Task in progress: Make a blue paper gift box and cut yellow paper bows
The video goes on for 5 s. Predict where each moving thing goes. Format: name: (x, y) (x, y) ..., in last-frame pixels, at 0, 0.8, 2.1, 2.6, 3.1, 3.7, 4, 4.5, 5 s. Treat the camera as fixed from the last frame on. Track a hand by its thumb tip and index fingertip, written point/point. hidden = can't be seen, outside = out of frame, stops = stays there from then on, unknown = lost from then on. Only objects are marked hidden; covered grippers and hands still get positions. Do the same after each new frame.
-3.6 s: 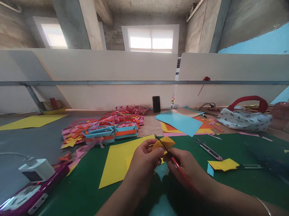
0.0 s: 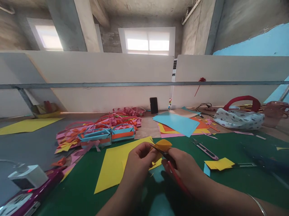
yellow paper bow cutout: (162, 146) (162, 146) (153, 139) (153, 139) (153, 139) (152, 139) (153, 140) (156, 142) (158, 145)
left hand: (160, 149)/(159, 152) (160, 149)/(159, 154) (152, 145)/(152, 144) (153, 146)/(154, 144) (154, 148)/(151, 145) (154, 150)/(151, 147) (152, 146)/(152, 145) (155, 148)/(157, 148) (158, 150)/(159, 152)
right hand: (166, 163)/(163, 161) (168, 163)/(165, 165) (167, 164)/(161, 156) (168, 160)/(163, 158) (171, 161)/(167, 164) (170, 160)/(170, 165) (171, 160)/(171, 165) (171, 160)/(165, 159) (171, 160)/(169, 164)

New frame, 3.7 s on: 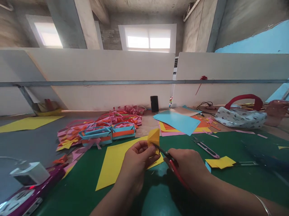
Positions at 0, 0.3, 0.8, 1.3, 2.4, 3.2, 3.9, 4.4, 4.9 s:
red and yellow handled scissors: (174, 166) (174, 165) (174, 165) (173, 165) (178, 160) (185, 143) (189, 141) (187, 143) (184, 149)
yellow paper bow cutout: (154, 137) (154, 138) (157, 141) (159, 143) (152, 137) (166, 150) (175, 154) (171, 149) (163, 146)
left hand: (155, 148)/(152, 145) (153, 144)/(153, 143) (157, 146)/(158, 147) (159, 148)/(160, 150) (152, 142)/(151, 145) (168, 153)/(164, 152) (161, 149)/(168, 149) (164, 152)/(170, 142) (167, 150)/(165, 152)
right hand: (171, 158)/(171, 163) (172, 158)/(172, 163) (172, 158)/(166, 157) (172, 158)/(170, 162) (171, 159)/(166, 156) (169, 146)/(167, 138) (175, 133)/(171, 141) (173, 147)/(168, 141) (171, 149)/(166, 140)

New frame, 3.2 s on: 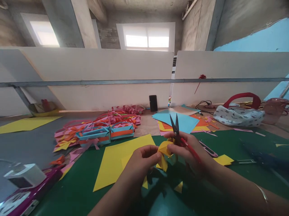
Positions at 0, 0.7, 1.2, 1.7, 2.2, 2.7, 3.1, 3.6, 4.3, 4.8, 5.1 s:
red and yellow handled scissors: (183, 143) (187, 140) (185, 142) (182, 148) (183, 156) (181, 158) (181, 157) (181, 157) (180, 157) stops
yellow paper bow cutout: (164, 150) (173, 153) (169, 149) (160, 145) (151, 141) (153, 142) stops
left hand: (166, 152)/(162, 152) (159, 149)/(165, 149) (162, 152)/(167, 141) (165, 150)/(163, 152) (153, 143)/(154, 146) (155, 143)/(156, 147) (156, 145)/(156, 147) stops
right hand: (167, 145)/(165, 137) (173, 133)/(169, 141) (171, 147)/(166, 141) (169, 149)/(164, 139) (172, 163)/(168, 153) (168, 165)/(174, 162) (167, 165)/(169, 160) (168, 166)/(174, 162) (171, 159)/(176, 159) (171, 159)/(177, 158) (170, 159)/(172, 156)

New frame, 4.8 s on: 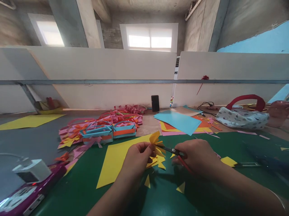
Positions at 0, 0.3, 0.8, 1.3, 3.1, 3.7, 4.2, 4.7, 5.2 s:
red and yellow handled scissors: (182, 157) (181, 157) (180, 157) (179, 157) hidden (229, 145) stops
yellow paper bow cutout: (155, 142) (157, 143) (159, 145) (160, 145) (157, 147) (163, 152) (162, 149) (161, 153) (164, 154)
left hand: (158, 142)/(157, 148) (158, 144)/(159, 149) (161, 145)/(161, 151) (161, 144)/(161, 150) (158, 147)/(160, 149) (167, 154)/(166, 158) (173, 156)/(170, 156) (170, 156)/(167, 152) (165, 156)/(167, 152)
right hand: (174, 159)/(180, 159) (172, 159)/(175, 157) (171, 159)/(174, 157) (172, 162)/(173, 154) (175, 130)/(168, 122) (164, 149)/(158, 145) (161, 148)/(159, 146) (164, 149)/(161, 144) (166, 150)/(162, 147)

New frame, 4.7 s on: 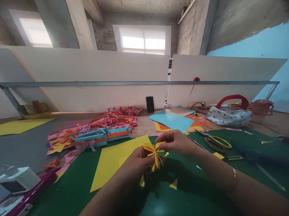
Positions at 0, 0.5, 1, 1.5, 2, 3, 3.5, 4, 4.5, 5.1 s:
yellow paper bow cutout: (154, 153) (157, 153) (156, 152) (158, 149) (156, 152) (144, 146) (146, 156) (142, 149) (146, 142) (147, 143)
yellow paper bow cutout: hidden hidden hidden hidden hidden (162, 154) (155, 161) stops
metal tweezers: (234, 158) (234, 158) (234, 158) (234, 158) (234, 158) (234, 158) (234, 158) (234, 158) (234, 158) (205, 151)
left hand: (162, 155)/(161, 152) (158, 155)/(161, 152) (158, 156)/(156, 152) (145, 143)/(145, 139) (158, 149)/(157, 149) (148, 145)/(140, 141) (148, 148)/(142, 142) (149, 150)/(144, 143) (150, 144)/(151, 145) (147, 142)/(148, 142)
right hand: (157, 148)/(154, 144) (159, 149)/(155, 147) (157, 153)/(153, 144) (159, 150)/(156, 137) (158, 154)/(152, 139) (164, 153)/(158, 147) (168, 162)/(160, 155) (182, 123)/(182, 127) (206, 138)/(204, 134) (192, 138)/(188, 136)

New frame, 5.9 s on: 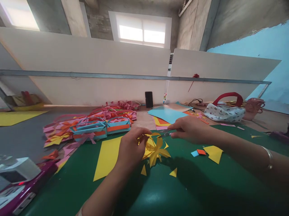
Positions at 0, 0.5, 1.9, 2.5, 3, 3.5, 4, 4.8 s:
metal tweezers: (165, 133) (163, 133) (162, 139) (161, 139) (159, 139) (155, 137) stops
right hand: (170, 135)/(167, 131) (169, 135)/(166, 133) (165, 142)/(162, 139) (164, 142)/(160, 142) (160, 144)/(158, 141) (156, 142)/(155, 141) (155, 141)/(153, 139) (157, 138)/(156, 139)

